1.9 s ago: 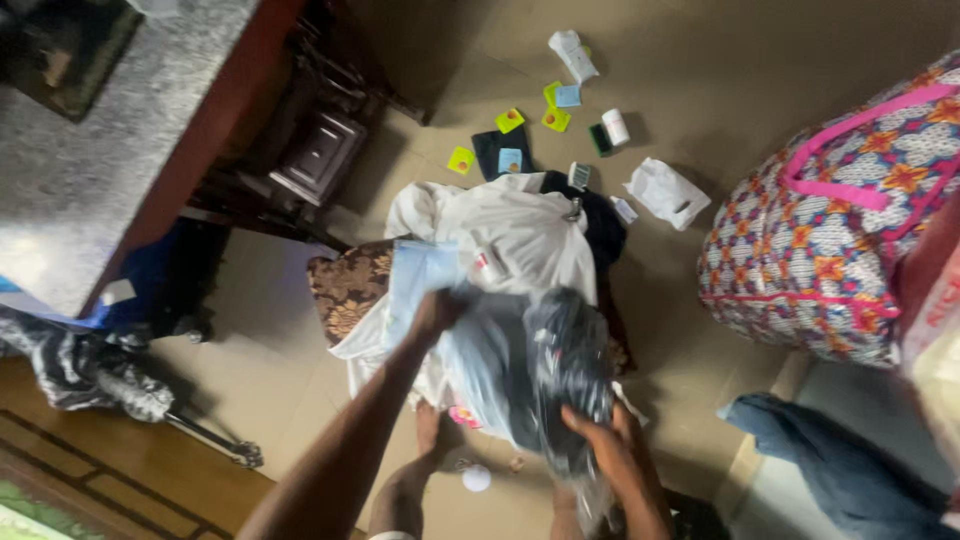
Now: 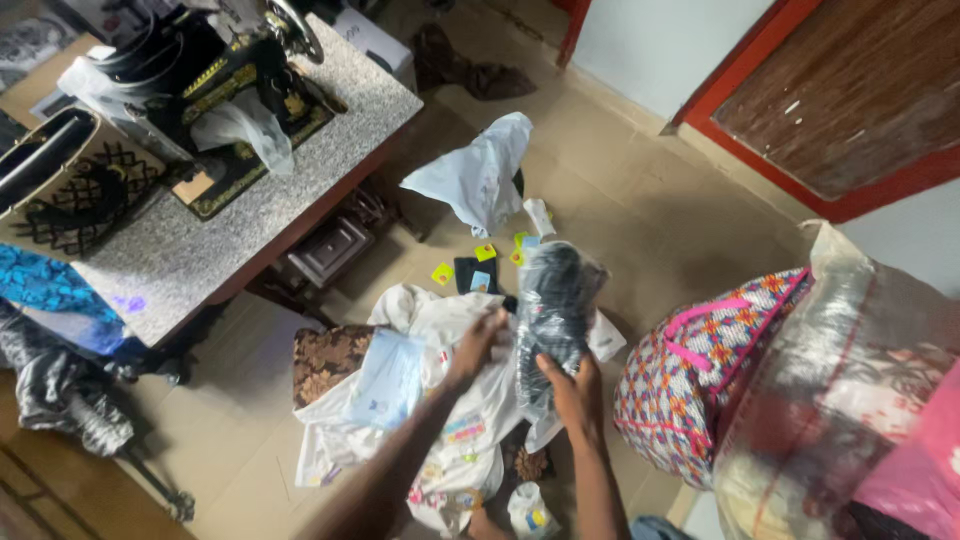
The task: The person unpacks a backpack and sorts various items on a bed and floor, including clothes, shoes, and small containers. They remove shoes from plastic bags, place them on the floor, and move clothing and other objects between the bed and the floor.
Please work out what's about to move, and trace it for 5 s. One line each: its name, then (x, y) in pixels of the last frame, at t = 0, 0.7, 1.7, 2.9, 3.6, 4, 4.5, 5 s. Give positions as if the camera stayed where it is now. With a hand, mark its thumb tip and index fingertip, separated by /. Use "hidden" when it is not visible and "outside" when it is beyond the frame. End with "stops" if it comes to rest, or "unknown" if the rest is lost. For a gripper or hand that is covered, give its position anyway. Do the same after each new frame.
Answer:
clear plastic bag: (555, 327) (457, 406) (406, 520) outside outside outside outside outside
left hand: (501, 318)/(498, 320) (419, 393)/(443, 391) (383, 481)/(372, 422) outside outside outside outside (351, 511)/(355, 526)
right hand: (540, 359)/(556, 343) (487, 511)/(494, 485) outside/(451, 539) outside outside/(504, 537) outside/(383, 531) outside outside/(491, 533)

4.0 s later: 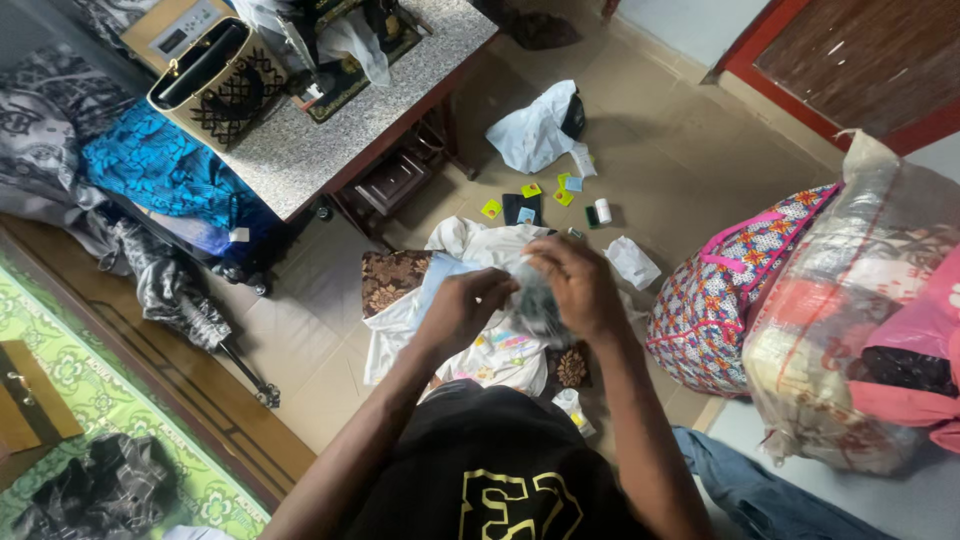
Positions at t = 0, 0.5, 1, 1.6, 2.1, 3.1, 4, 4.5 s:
clear plastic bag: (535, 297) (526, 351) (543, 306) (494, 294) (481, 324) (571, 272) (515, 384) (533, 388)
black loafer: hidden hidden hidden (550, 311) (518, 316) (595, 277) (517, 262) (538, 272)
left hand: (514, 292)/(516, 286) (551, 310)/(557, 313) (491, 270)/(492, 282) (535, 305)/(534, 310) (496, 307)/(493, 317) (553, 287)/(547, 283) (450, 234)/(524, 243) (512, 239)/(558, 263)
right hand: (535, 254)/(533, 246) (551, 331)/(552, 328) (597, 287)/(590, 287) (530, 315)/(547, 292) (510, 324)/(530, 310) (585, 310)/(593, 288) (535, 362)/(527, 368) (552, 311)/(557, 276)

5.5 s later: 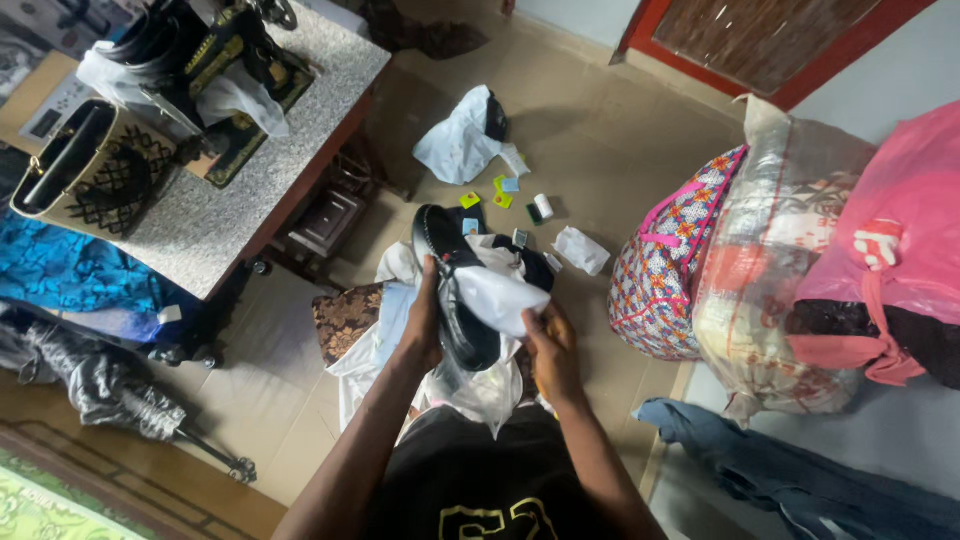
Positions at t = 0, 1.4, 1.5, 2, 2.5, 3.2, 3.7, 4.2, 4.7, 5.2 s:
clear plastic bag: (483, 393) (604, 300) (604, 275) (595, 107) (592, 25) outside outside outside outside outside
black loafer: (454, 288) (548, 208) (552, 191) (624, 48) outside outside outside (698, 154) stops
white shoe insert: (499, 299) (613, 226) (615, 204) (730, 87) (636, 166) (571, 221) stops
left hand: (426, 263)/(470, 274) (519, 197)/(550, 200) (527, 173)/(559, 180) (619, 22)/(615, 50) outside outside outside outside outside outside
right hand: (524, 318)/(522, 308) (624, 243)/(623, 236) (627, 213)/(621, 214) (683, 112)/(677, 120) outside outside outside outside outside outside

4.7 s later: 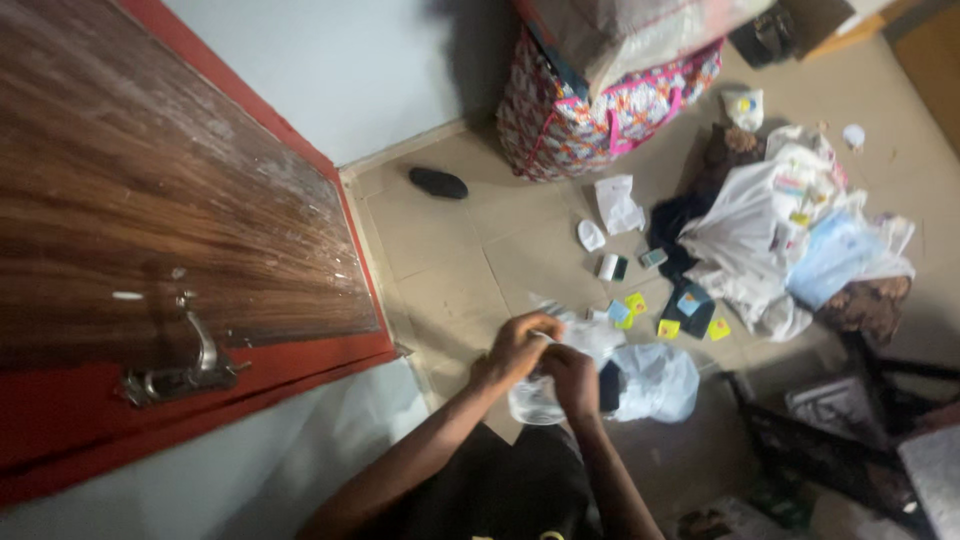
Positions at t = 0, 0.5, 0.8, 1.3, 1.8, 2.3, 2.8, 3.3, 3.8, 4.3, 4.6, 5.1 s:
clear plastic bag: (552, 375) (559, 415) (572, 389) (572, 397) (564, 370) (566, 391) (583, 447) (551, 453) (548, 426) (499, 424) (483, 475) (530, 497)
black loafer: hidden (524, 397) (528, 364) (531, 364) (530, 392) (618, 331) (572, 342) (567, 358) (530, 331) (458, 340) (434, 380) (519, 385)
white shoe insert: hidden hidden hidden hidden hidden hidden (642, 407) (642, 426) (644, 448) (627, 460) (615, 303) (615, 303)
left hand: (542, 337)/(560, 328) (536, 356)/(544, 349) (538, 353)/(545, 346) (554, 358)/(570, 366) (521, 330)/(534, 332) (579, 327)/(571, 298) (587, 313)/(612, 322) (580, 317)/(602, 332) (530, 303)/(556, 313) (458, 322)/(473, 315) (422, 374)/(443, 361) (510, 378)/(523, 369)
right hand: (547, 360)/(539, 356) (519, 425)/(528, 383) (546, 408)/(560, 385) (570, 485)/(565, 449) outside outside (673, 487)/(665, 468) (636, 445)/(636, 412) (658, 458)/(651, 422) (634, 460)/(639, 449) (607, 377)/(616, 353) (583, 508)/(600, 483)

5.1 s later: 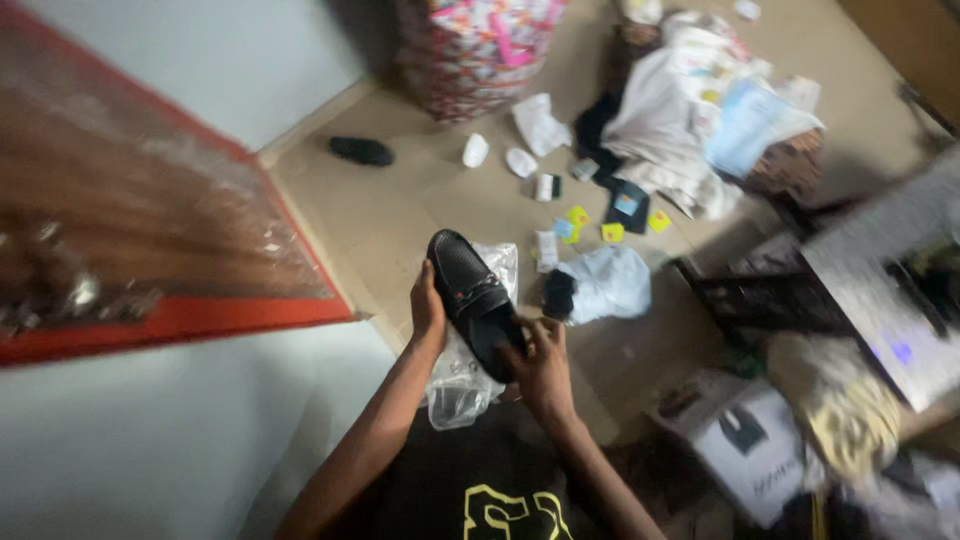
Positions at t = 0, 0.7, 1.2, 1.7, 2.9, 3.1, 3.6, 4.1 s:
clear plastic bag: (468, 360) (509, 333) (558, 369) (550, 344) (575, 327) (575, 308) (585, 31) (585, 31)
black loafer: (478, 305) (555, 377) (623, 418) (633, 376) stops
left hand: (425, 257)/(443, 254) (521, 288)/(517, 292) (589, 347)/(594, 336) (572, 324)/(588, 306) (583, 302)/(581, 291) (564, 264)/(550, 265) (554, 114)/(548, 112) (573, 64)/(574, 66)
right hand: (502, 341)/(514, 315) (588, 458)/(592, 426) (642, 467)/(652, 461) (561, 383)/(598, 384) (593, 324)/(586, 321) (583, 304)/(585, 306) (607, 78)/(643, 38) (579, 105)/(578, 99)

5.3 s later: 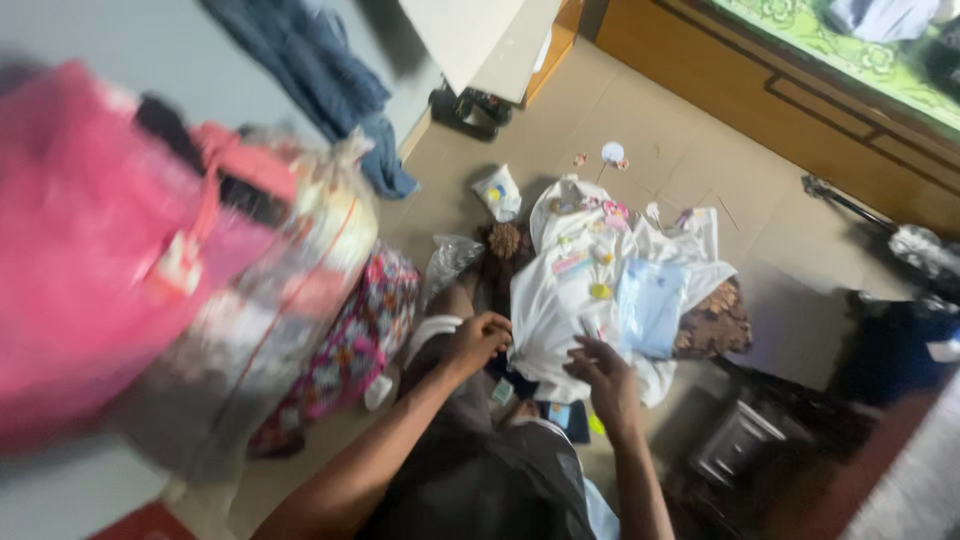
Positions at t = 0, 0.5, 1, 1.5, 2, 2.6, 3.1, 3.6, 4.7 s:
white packet with blue and yellow label: (498, 193) (498, 193) (500, 192) (530, 284) (549, 398) (491, 443) (683, 427) (683, 427) hidden
left hand: (508, 330)/(511, 324) (508, 222)/(504, 226) (499, 196)/(501, 195) (513, 268)/(516, 273) (580, 353)/(575, 355) (549, 426)/(552, 414) (578, 407)/(576, 401) (536, 288)/(534, 288) (490, 130)/(488, 126)
right hand: (581, 352)/(579, 336) (526, 225)/(528, 223) (518, 224)/(519, 227) (553, 264)/(551, 256) (586, 397)/(593, 394) (550, 470)/(555, 466) (593, 440)/(599, 434) (533, 299)/(535, 294) (504, 185)/(504, 180)

